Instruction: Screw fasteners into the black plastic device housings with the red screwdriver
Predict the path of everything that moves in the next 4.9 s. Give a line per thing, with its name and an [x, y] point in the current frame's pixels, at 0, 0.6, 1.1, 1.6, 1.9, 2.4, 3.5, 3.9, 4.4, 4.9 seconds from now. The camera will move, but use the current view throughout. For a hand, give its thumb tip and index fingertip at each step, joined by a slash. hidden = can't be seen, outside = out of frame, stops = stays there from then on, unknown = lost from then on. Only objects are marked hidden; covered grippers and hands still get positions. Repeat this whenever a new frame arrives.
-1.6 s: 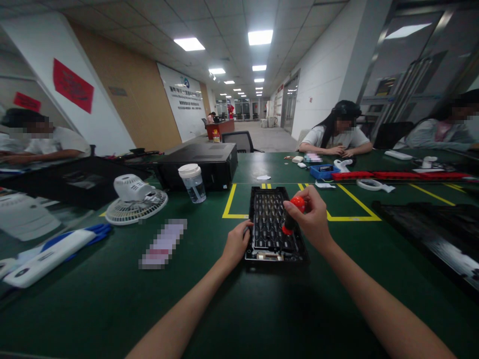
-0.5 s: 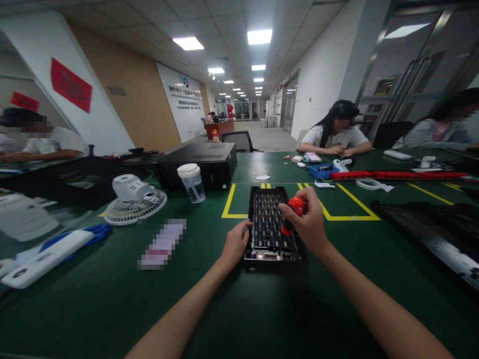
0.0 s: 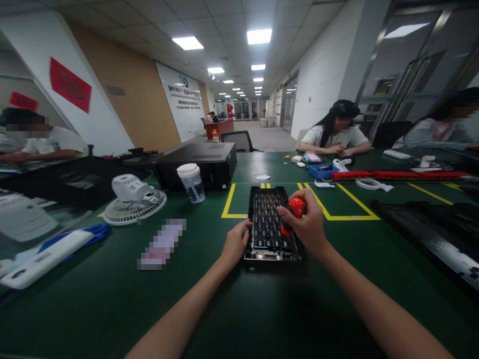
right hand: [279, 208]/[292, 204] [304, 201]/[292, 208] [294, 196]/[287, 203] [296, 196]/[286, 194] [294, 198]/[284, 199] [293, 200]/[284, 201] [291, 200]/[286, 199] [291, 200]/[287, 200] [290, 201]/[288, 201] [289, 201]/[291, 201]

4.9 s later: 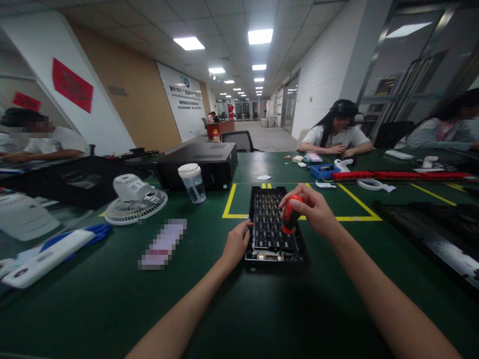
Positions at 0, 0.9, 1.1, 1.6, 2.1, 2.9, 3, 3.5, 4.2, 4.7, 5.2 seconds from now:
right hand: [291, 201]/[293, 202] [288, 202]/[293, 203] [287, 201]/[295, 204] [286, 200]/[297, 204] [285, 201]/[297, 205] [288, 199]/[302, 205] [288, 199]/[303, 206] [288, 202]/[301, 206] [290, 194]/[291, 197] [300, 191]/[292, 193] [297, 197]/[290, 197]

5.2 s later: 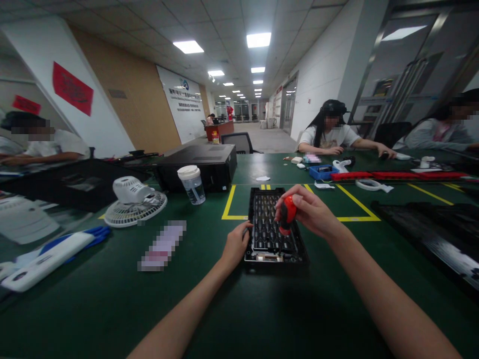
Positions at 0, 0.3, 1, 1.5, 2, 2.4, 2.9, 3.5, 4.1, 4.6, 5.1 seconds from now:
right hand: [294, 198]/[287, 198] [295, 198]/[290, 197] [292, 199]/[297, 201] [290, 198]/[297, 202] [290, 198]/[301, 203] [291, 198]/[306, 205] [292, 197]/[308, 205] [292, 197]/[309, 206] [293, 198]/[307, 206] [294, 195]/[298, 194] [294, 196]/[293, 209]

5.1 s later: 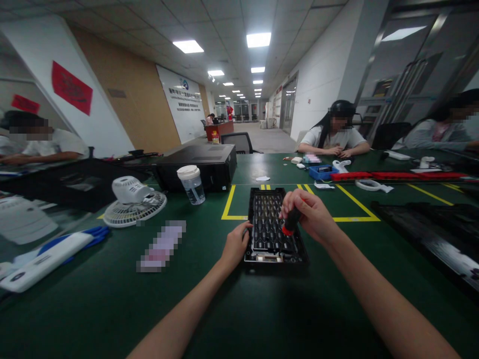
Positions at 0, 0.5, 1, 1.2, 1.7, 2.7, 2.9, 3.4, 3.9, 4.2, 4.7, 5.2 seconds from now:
right hand: [295, 196]/[293, 210] [292, 202]/[285, 204] [294, 202]/[285, 202] [296, 201]/[286, 200] [295, 201]/[288, 200] [294, 202]/[292, 200] [294, 201]/[294, 201] [293, 202]/[299, 202] [293, 204]/[302, 203] [290, 204]/[302, 205] [289, 202]/[303, 206] [289, 201]/[303, 210]

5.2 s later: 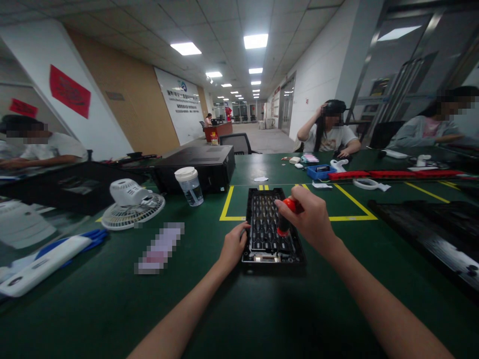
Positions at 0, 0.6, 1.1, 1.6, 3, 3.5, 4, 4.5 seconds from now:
right hand: [281, 201]/[295, 210] [281, 200]/[292, 210] [280, 199]/[288, 208] [282, 197]/[289, 206] [283, 195]/[278, 204] [277, 196]/[271, 207] [277, 197]/[270, 207] [294, 192]/[288, 202]

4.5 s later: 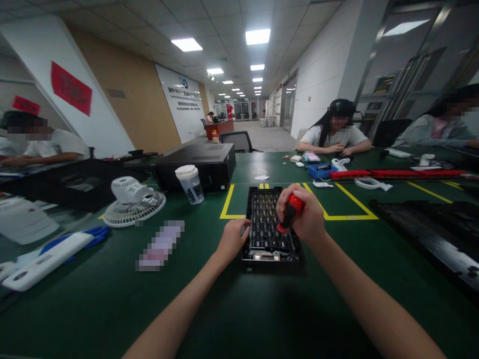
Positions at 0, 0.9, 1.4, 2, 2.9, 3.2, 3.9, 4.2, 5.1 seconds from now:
red and black screwdriver: [289, 215] [317, 215] [318, 214] [310, 214] [305, 220] [305, 220] [306, 221] [308, 223] [298, 221]
left hand: [249, 228]/[253, 226] [265, 237]/[265, 236] [261, 231]/[264, 229] [265, 247]/[263, 240] [266, 249]/[265, 242] [266, 249]/[262, 240] [265, 247]/[260, 240] [266, 248]/[261, 242] [243, 226]/[245, 223]
right hand: [294, 192]/[288, 202] [338, 170]/[334, 191] [340, 170]/[336, 190] [339, 172]/[340, 195] [349, 179]/[347, 206] [349, 178]/[347, 204] [355, 179]/[354, 208] [362, 184]/[359, 216] [348, 184]/[333, 205]

